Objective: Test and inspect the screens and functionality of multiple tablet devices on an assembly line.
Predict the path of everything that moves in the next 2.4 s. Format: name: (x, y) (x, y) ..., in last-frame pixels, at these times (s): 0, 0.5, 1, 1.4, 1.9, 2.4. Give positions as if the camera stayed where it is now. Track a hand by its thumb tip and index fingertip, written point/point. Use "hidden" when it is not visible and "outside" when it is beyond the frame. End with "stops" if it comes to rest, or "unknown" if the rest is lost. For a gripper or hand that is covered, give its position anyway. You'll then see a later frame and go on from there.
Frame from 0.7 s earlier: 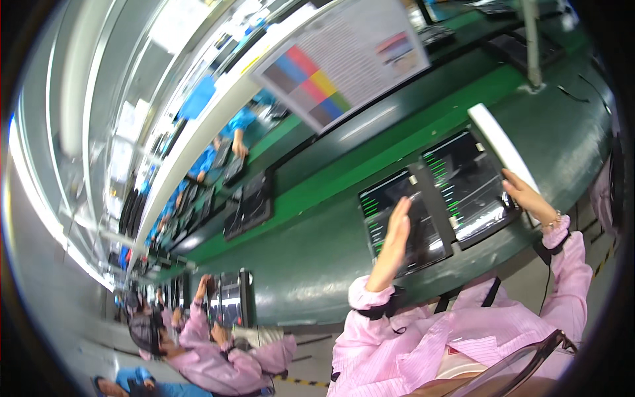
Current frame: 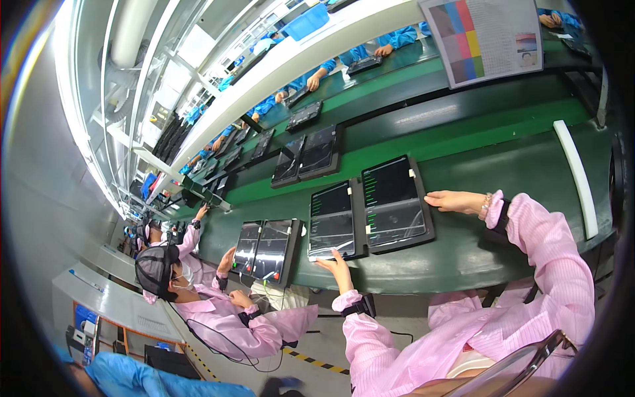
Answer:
black tray holding two tablets: (368, 210) (352, 223) (359, 221) (360, 219) stops
black tray holding two tablets: (307, 156) (307, 156) (301, 162) (294, 165) (361, 135) (451, 128)
left hand: (335, 252)/(317, 261) (328, 259)/(309, 267) (327, 274)/(312, 276) unknown
right hand: (428, 200)/(432, 193) (336, 165)/(337, 164) (316, 174)/(322, 173) (318, 162)/(323, 158) (398, 121)/(399, 124) (511, 131)/(509, 130)

